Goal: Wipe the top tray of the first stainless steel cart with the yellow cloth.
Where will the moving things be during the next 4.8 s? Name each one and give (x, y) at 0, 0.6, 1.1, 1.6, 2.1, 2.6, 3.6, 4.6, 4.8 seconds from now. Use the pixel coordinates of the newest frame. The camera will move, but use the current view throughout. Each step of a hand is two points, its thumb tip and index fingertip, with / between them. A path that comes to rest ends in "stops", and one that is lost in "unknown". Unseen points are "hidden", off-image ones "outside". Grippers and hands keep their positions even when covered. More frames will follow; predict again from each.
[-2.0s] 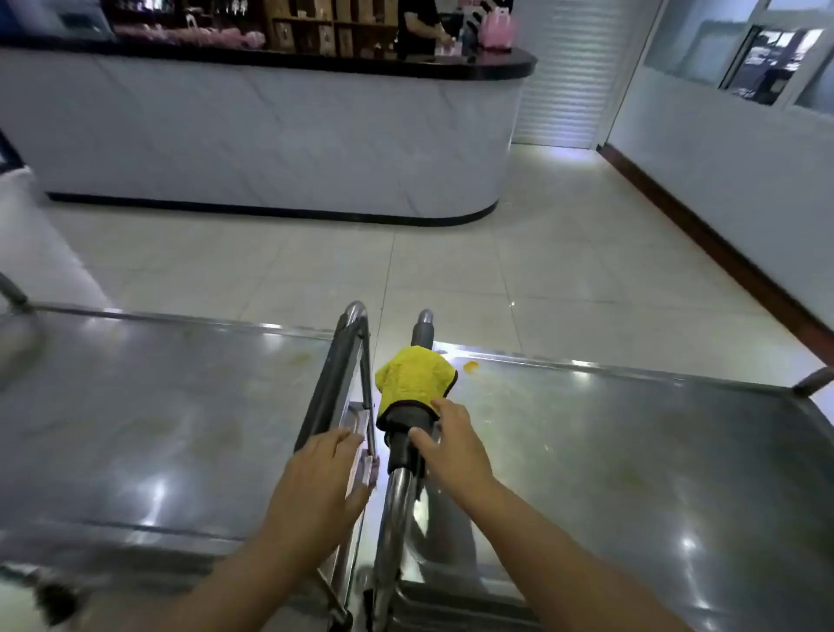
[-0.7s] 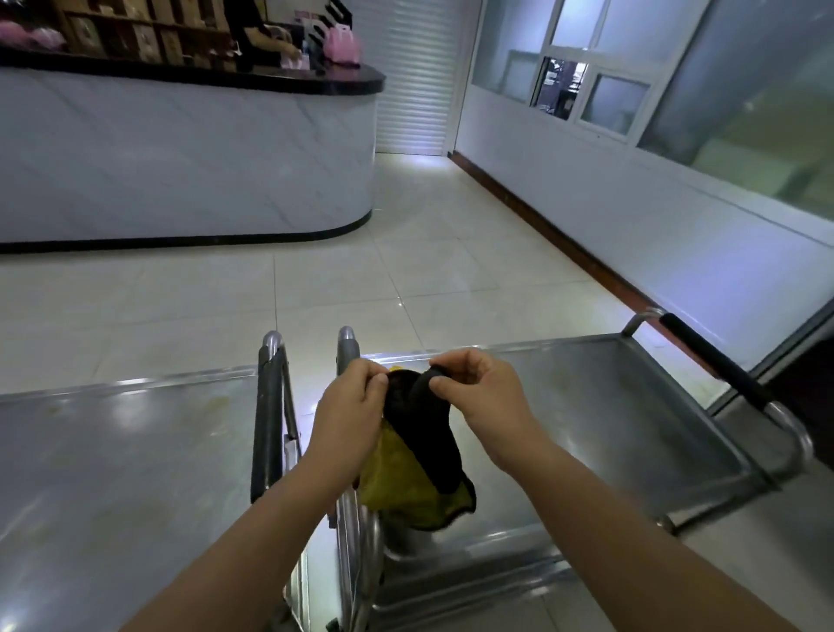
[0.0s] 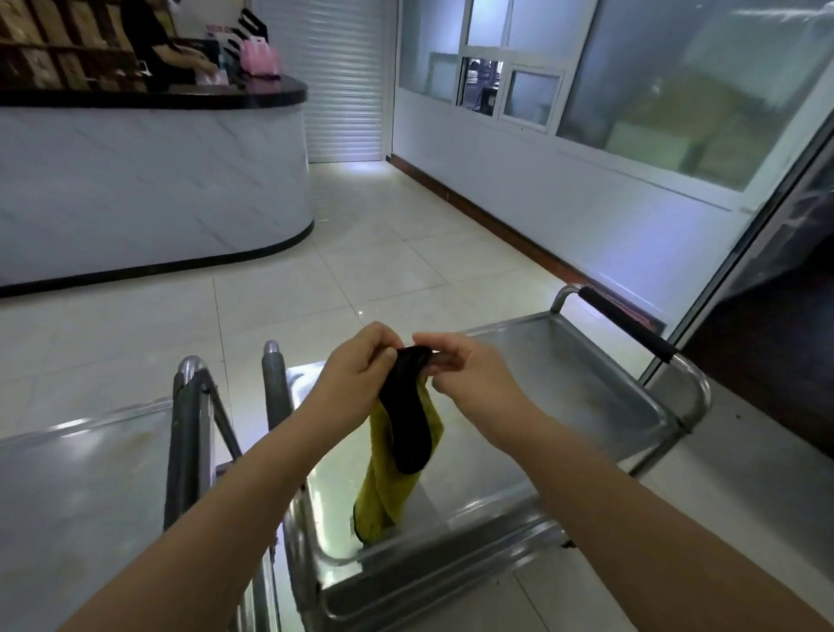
yellow cloth with black trim: (399, 440) (585, 377) (604, 365) (561, 377) (550, 389) (584, 395) (613, 397) (536, 325) (541, 332)
left hand: (391, 345)/(403, 354) (531, 371)/(542, 363) (573, 333)/(586, 322) (536, 369)/(543, 366) (524, 370)/(519, 351) (556, 380)/(553, 374) (556, 391)/(533, 355) (548, 388)/(527, 350) (548, 390)/(527, 352)
right hand: (427, 375)/(410, 339) (621, 312)/(617, 310) (643, 307)/(638, 306) (602, 366)/(592, 364) (576, 383)/(584, 383) (612, 383)/(616, 381) (591, 385)/(613, 374) (529, 331)/(521, 308) (541, 338)/(521, 323)

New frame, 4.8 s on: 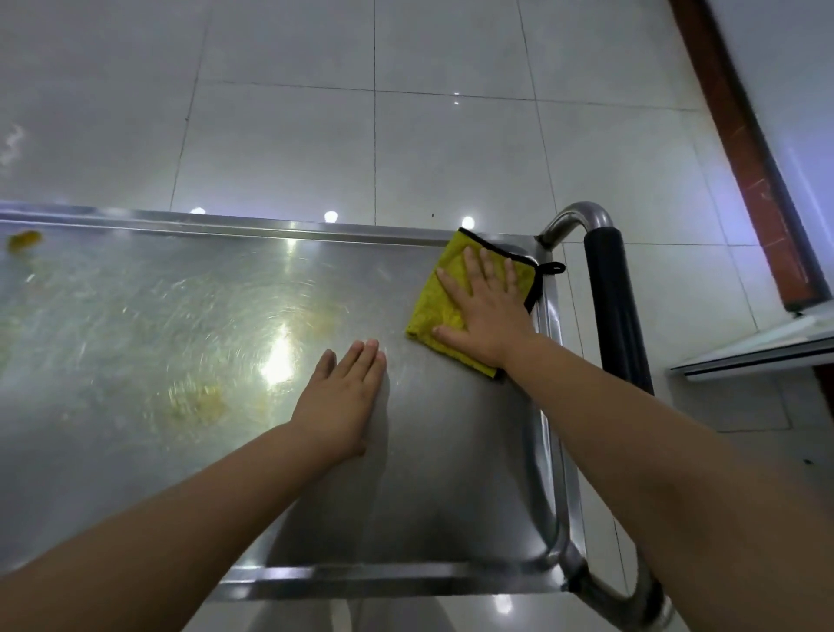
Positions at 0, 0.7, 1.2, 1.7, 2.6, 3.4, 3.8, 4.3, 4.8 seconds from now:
yellow cloth with black trim: (474, 300) (464, 502) (430, 554) (425, 443) (380, 296) (350, 499) (336, 507) (317, 394) (319, 271)
left hand: (364, 436)/(382, 342) (364, 451)/(378, 356) (269, 448)/(249, 343) (269, 433)/(259, 331) (277, 409)/(264, 312) (266, 431)/(254, 324) (181, 394)/(175, 310) (131, 326)/(155, 305) (128, 334)/(160, 284)
right hand: (433, 327)/(440, 266) (411, 526)/(436, 445) (361, 546)/(451, 481) (356, 417)/(448, 386) (331, 334)/(341, 270) (274, 524)/(336, 444) (255, 500)/(343, 454) (246, 369)/(339, 335) (253, 277)/(310, 224)

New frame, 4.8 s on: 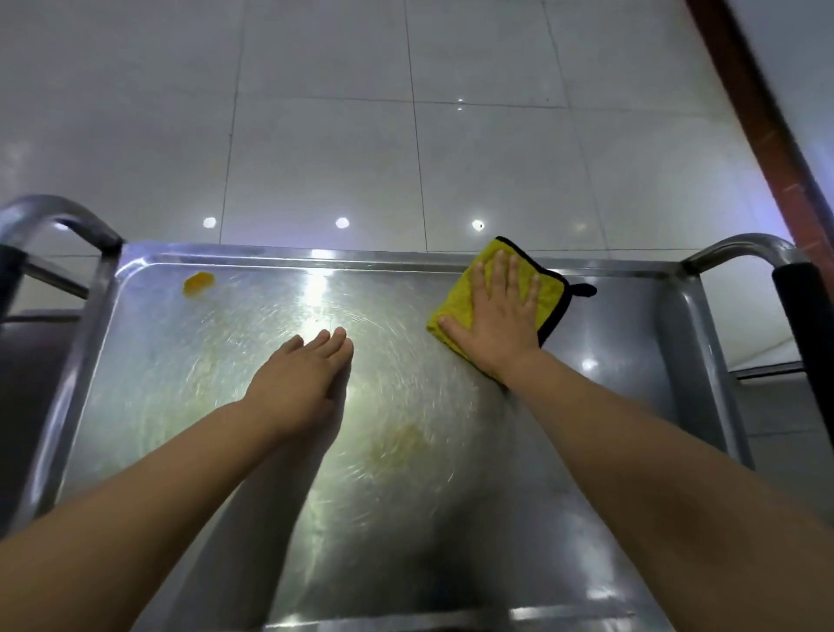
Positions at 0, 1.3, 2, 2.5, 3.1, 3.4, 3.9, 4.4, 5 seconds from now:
yellow cloth with black trim: (500, 308) (448, 571) (415, 530) (413, 363) (371, 306) (362, 355) (343, 532) (299, 601) (326, 581)
left hand: (337, 380)/(358, 327) (320, 411)/(333, 361) (245, 431)/(258, 333) (254, 416)/(266, 316) (256, 409)/(266, 309) (251, 410)/(264, 311) (237, 442)/(250, 339) (260, 567)/(306, 516) (127, 469)/(160, 442)
right hand: (437, 316)/(481, 260) (367, 592)/(423, 509) (339, 501)/(436, 464) (344, 349)/(424, 315) (305, 333)/(340, 266) (300, 397)/(321, 323) (262, 583)/(310, 481) (290, 617)/(367, 550) (271, 590)/(330, 512)

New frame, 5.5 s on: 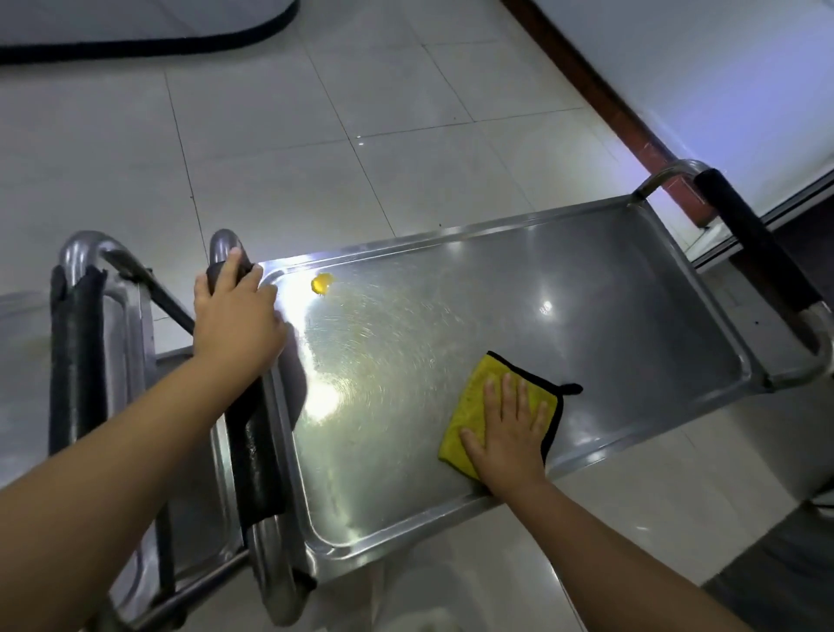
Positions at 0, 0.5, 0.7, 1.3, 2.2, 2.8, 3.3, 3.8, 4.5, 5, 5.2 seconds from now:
yellow cloth with black trim: (502, 420) (464, 373) (443, 328) (393, 271) (451, 442) (444, 457) (406, 370) (374, 315) (378, 348) (464, 441) (503, 487)
stainless steel cart with black handle grips: (508, 352) (508, 352) (508, 352) (508, 352) (508, 352) (508, 352) (508, 352) (508, 352) (525, 337) (559, 354) (583, 367)
left hand: (273, 309)/(269, 280) (258, 308)/(208, 246) (254, 303)/(214, 241) (255, 302)/(212, 239) (259, 318)/(232, 268) (309, 465)/(269, 433) (315, 465)/(277, 430) (339, 488)/(300, 471) (328, 498)/(299, 483) (379, 536)/(374, 528) (413, 564)/(417, 564)
right hand: (462, 429)/(491, 383) (427, 368)/(469, 337) (405, 322)/(446, 294) (361, 288)/(372, 248) (418, 474)/(420, 411) (399, 481)/(428, 424) (365, 387)/(390, 338) (341, 336)/(351, 286) (366, 386)/(329, 348) (446, 487)/(416, 430) (481, 534)/(455, 468)

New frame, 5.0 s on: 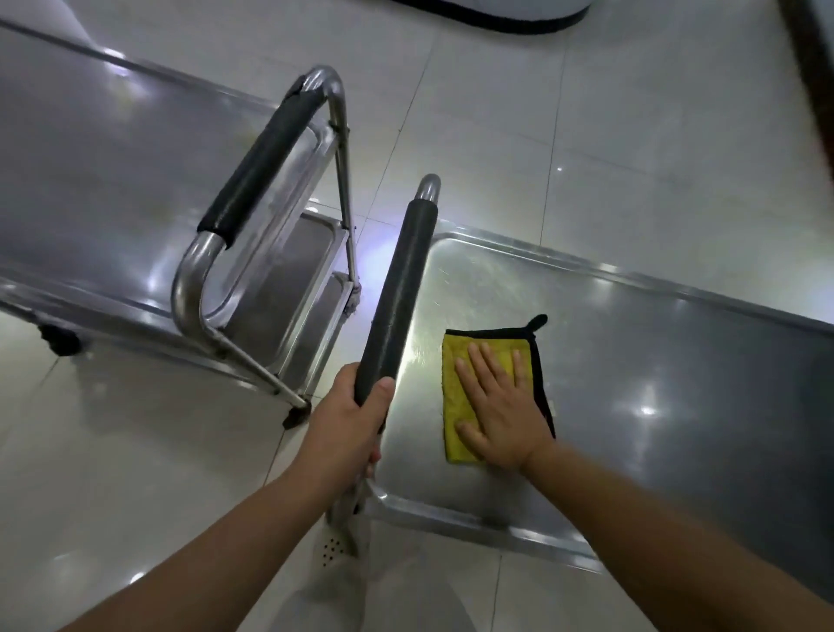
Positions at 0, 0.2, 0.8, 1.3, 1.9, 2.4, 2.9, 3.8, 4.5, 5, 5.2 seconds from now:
yellow cloth with black trim: (495, 395) (504, 455) (519, 531) (522, 398) (514, 338) (499, 453) (476, 560) outside (571, 596) (480, 518) (503, 522)
stainless steel cart with black handle grips: (639, 410) (656, 434) (700, 490) (660, 468) (658, 461) (659, 462) (669, 476) (683, 469) (683, 473) (664, 458) (662, 455)
left hand: (387, 374)/(386, 372) (399, 409)/(401, 415) (444, 473)/(442, 472) (451, 472)/(445, 457) (452, 475)/(449, 458) (448, 477)/(448, 479) (456, 490)/(437, 507) (470, 523)/(438, 487) (456, 506)/(430, 452) (460, 501)/(436, 448) (457, 496)/(443, 458)
right hand: (455, 418)/(461, 359) (459, 476)/(473, 410) (468, 501)/(535, 477) (476, 390)/(525, 357) (476, 357)/(480, 303) (461, 492)/(448, 421) (435, 609)/(428, 535) outside/(637, 605) (513, 602)/(546, 530) (428, 541)/(444, 464) (457, 552)/(464, 474)

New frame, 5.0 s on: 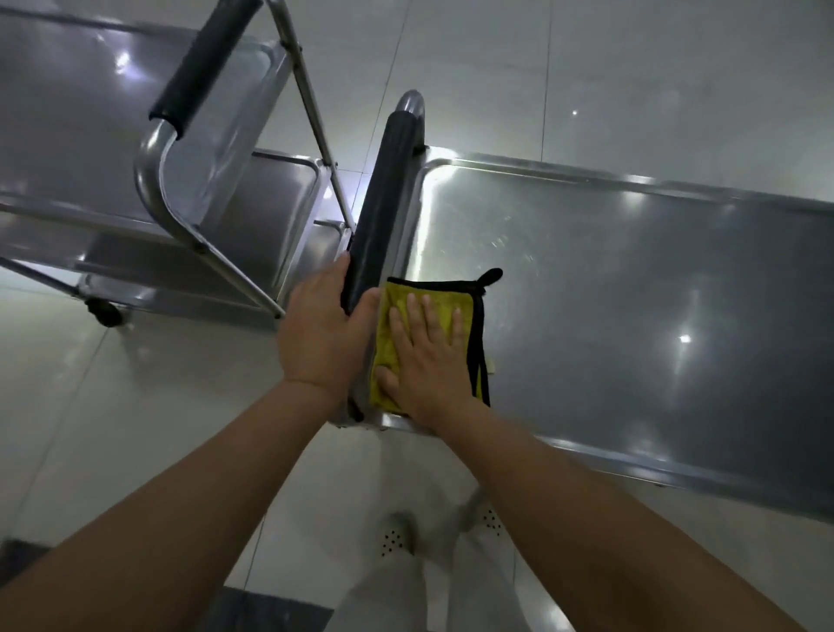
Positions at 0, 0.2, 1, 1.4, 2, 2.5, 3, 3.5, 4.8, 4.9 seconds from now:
yellow cloth with black trim: (430, 347) (453, 350) (676, 368) (628, 357) (430, 298) (517, 288) (683, 297) (577, 289) (676, 268) (669, 269)
stainless steel cart with black handle grips: (645, 319) (670, 314) (716, 325) (672, 298) (610, 271) (655, 288) (725, 292) (701, 296) (725, 310) (720, 306)
left hand: (375, 284)/(360, 256) (377, 287)/(365, 261) (386, 295)/(373, 250) (391, 250)/(381, 190) (384, 234)/(374, 178) (393, 248)/(382, 186) (436, 245)/(434, 199) (423, 279)/(421, 227) (447, 270)/(440, 235) (452, 263)/(439, 234)
right hand: (379, 364)/(396, 306) (407, 371)/(415, 314) (625, 373)/(656, 320) (575, 352)/(617, 310) (371, 309)/(396, 261) (472, 299)/(488, 256) (640, 293)/(660, 259) (530, 290)/(555, 255) (634, 267)/(653, 231) (628, 266)/(652, 232)

